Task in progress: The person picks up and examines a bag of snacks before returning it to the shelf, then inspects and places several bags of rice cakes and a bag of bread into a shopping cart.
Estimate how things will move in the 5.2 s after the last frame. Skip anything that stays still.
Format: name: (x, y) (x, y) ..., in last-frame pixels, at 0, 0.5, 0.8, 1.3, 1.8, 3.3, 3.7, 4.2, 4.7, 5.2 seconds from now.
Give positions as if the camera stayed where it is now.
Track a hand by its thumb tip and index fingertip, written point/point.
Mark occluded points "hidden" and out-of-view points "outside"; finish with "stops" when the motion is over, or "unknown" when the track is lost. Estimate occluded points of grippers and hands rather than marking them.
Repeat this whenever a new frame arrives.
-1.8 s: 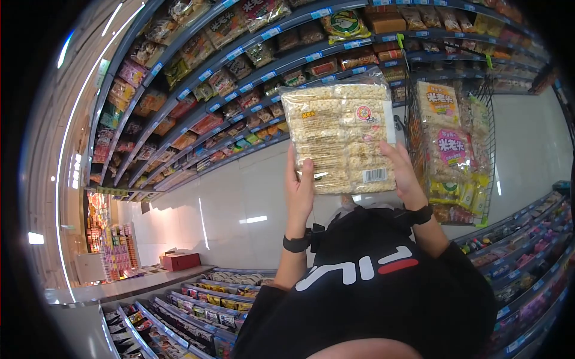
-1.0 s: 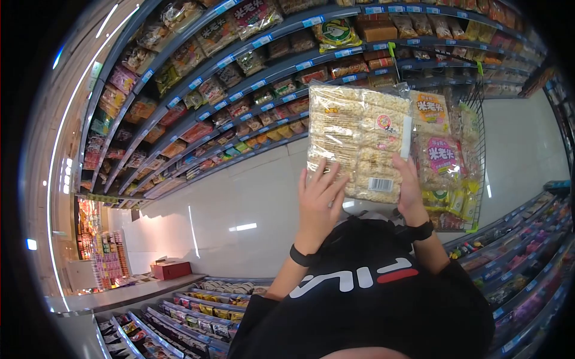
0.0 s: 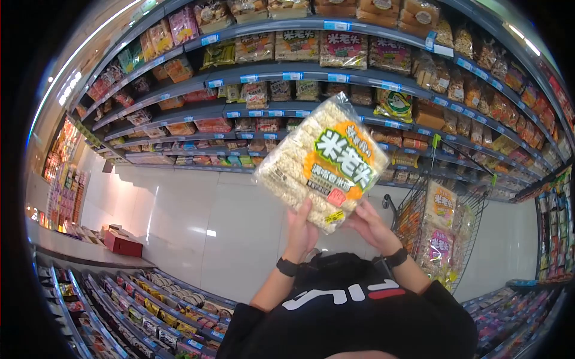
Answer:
rice cake bag with orange and green label: (322, 163) (309, 133) (304, 110) (304, 66) (291, 50) (297, 52) stops
left hand: (310, 200)/(304, 185) (267, 171)/(266, 159) (286, 145)/(271, 129) (291, 92)/(278, 83) (277, 58)/(268, 48) (350, 175)/(364, 170) (382, 195)/(393, 194) (427, 203)/(427, 199) (439, 243)/(431, 245) (439, 242)/(431, 240)
right hand: (355, 207)/(349, 192) (327, 166)/(333, 146) (325, 130)/(334, 111) (324, 76)/(334, 68) (307, 47)/(316, 43) (385, 207)/(390, 205) (411, 235)/(414, 235) (439, 249)/(443, 253) (453, 259)/(453, 265) (454, 257)/(456, 260)

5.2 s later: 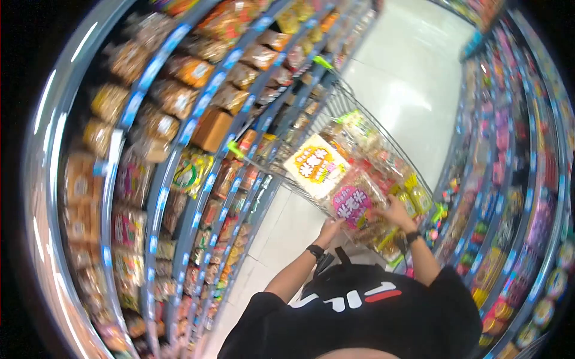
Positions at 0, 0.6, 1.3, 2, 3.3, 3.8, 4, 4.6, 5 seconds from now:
wheat cake bag with pink label: (358, 205) (255, 310) outside outside outside outside outside outside outside
left hand: (345, 218)/(341, 216) (264, 336)/(256, 324) outside outside outside outside outside outside outside
right hand: (375, 211)/(384, 197) (276, 335)/(266, 315) outside outside/(217, 355) outside outside outside outside outside

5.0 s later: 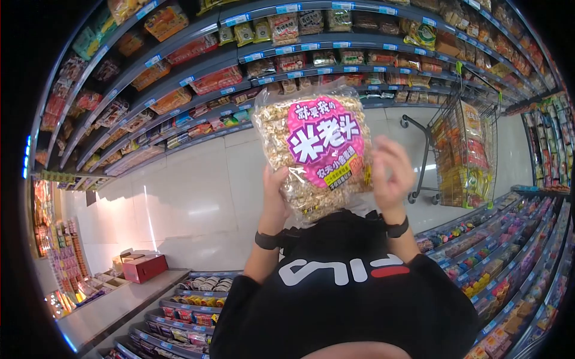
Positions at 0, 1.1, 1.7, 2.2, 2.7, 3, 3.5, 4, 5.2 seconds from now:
wheat cake bag with pink label: (316, 151) (387, 106) (406, 97) (374, 96) (299, 79) (261, 63) (253, 5) outside outside
left hand: (284, 169)/(284, 148) (345, 104)/(352, 102) (342, 106)/(340, 100) (314, 109)/(326, 128) (242, 90)/(264, 108) (213, 72)/(227, 72) (227, 20)/(221, 14) outside (258, 83)/(269, 81)
right hand: (376, 160)/(374, 149) (415, 101)/(400, 100) (431, 85)/(416, 74) (399, 87)/(387, 87) (338, 60)/(325, 65) (297, 46)/(293, 44) (291, 4)/outside outside (313, 89)/(319, 89)

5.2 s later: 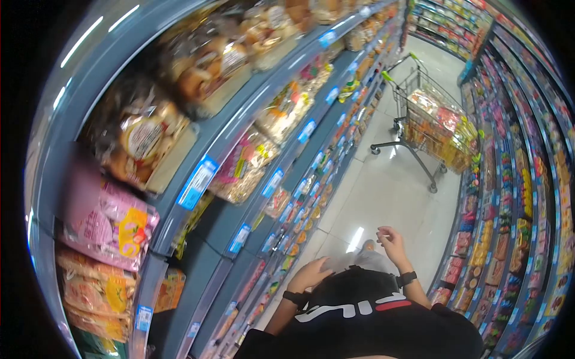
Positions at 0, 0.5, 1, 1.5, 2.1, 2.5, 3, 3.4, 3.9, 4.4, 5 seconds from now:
rice cake bag with orange and brown label: (423, 101) (423, 101) (423, 101) (423, 101) (424, 102) (416, 111) (418, 104) (414, 90) (407, 120) (414, 116) (415, 111)
left hand: (331, 272)/(329, 259) (406, 222)/(406, 212) (436, 193)/(438, 185) (424, 125)/(420, 117) (429, 106)/(423, 101) (425, 107)/(418, 102) (422, 114)/(409, 108) (424, 116)/(412, 110) (434, 109)/(422, 110) (447, 101)/(432, 102) (453, 99)/(433, 97)
right hand: (379, 236)/(379, 230) (434, 217)/(432, 213) (458, 190)/(457, 185) (460, 145)/(460, 144) (446, 102)/(447, 97) (429, 95)/(429, 91) (431, 94)/(430, 88) (439, 80)/(434, 74) (437, 90)/(427, 92) (440, 87)/(432, 93) (442, 86)/(432, 86)

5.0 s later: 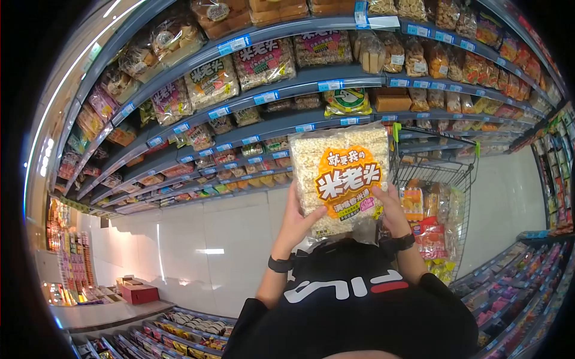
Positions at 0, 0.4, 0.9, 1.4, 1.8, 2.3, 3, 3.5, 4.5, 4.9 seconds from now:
rice cake bag with orange and brown label: (341, 181) (340, 154) (316, 150) (330, 167) (331, 167) (337, 171) (290, 156) (311, 167) (317, 109) (325, 66)
left hand: (327, 209)/(305, 177) (351, 206)/(324, 169) (305, 182)/(286, 156) (316, 194)/(292, 160) (305, 183)/(283, 158) (300, 181)/(291, 163) (292, 195)/(284, 172) (280, 193)/(267, 168) (288, 122)/(281, 109) (304, 71)/(292, 58)
right hand: (373, 187)/(371, 175) (361, 185)/(371, 163) (366, 178)/(382, 151) (368, 179)/(372, 156) (379, 174)/(378, 159) (380, 179)/(373, 166) (341, 193)/(337, 175) (346, 170)/(348, 150) (343, 114)/(353, 105) (347, 64)/(356, 58)

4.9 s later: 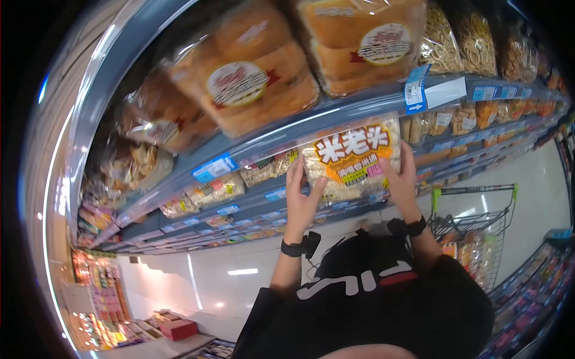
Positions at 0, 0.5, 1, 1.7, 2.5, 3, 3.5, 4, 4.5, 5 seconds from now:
rice cake bag with orange and brown label: (352, 159) (342, 152) (352, 134) (352, 134) (352, 134) (352, 134) (352, 134) hidden hidden hidden
small barley snack bag with red and white label: (481, 307) (481, 307) (481, 307) (481, 307) (488, 293) (468, 316) outside outside outside outside
left hand: (324, 179)/(302, 155) (321, 149)/(310, 142) (328, 190)/(329, 183) (375, 270)/(384, 262) (375, 317)/(376, 308) (362, 342)/(360, 333) outside outside outside outside
right hand: (383, 159)/(394, 140) (369, 130)/(370, 122) (392, 200)/(396, 191) (424, 304)/(434, 302) (489, 297)/(485, 296) (457, 319)/(463, 311) outside outside outside outside

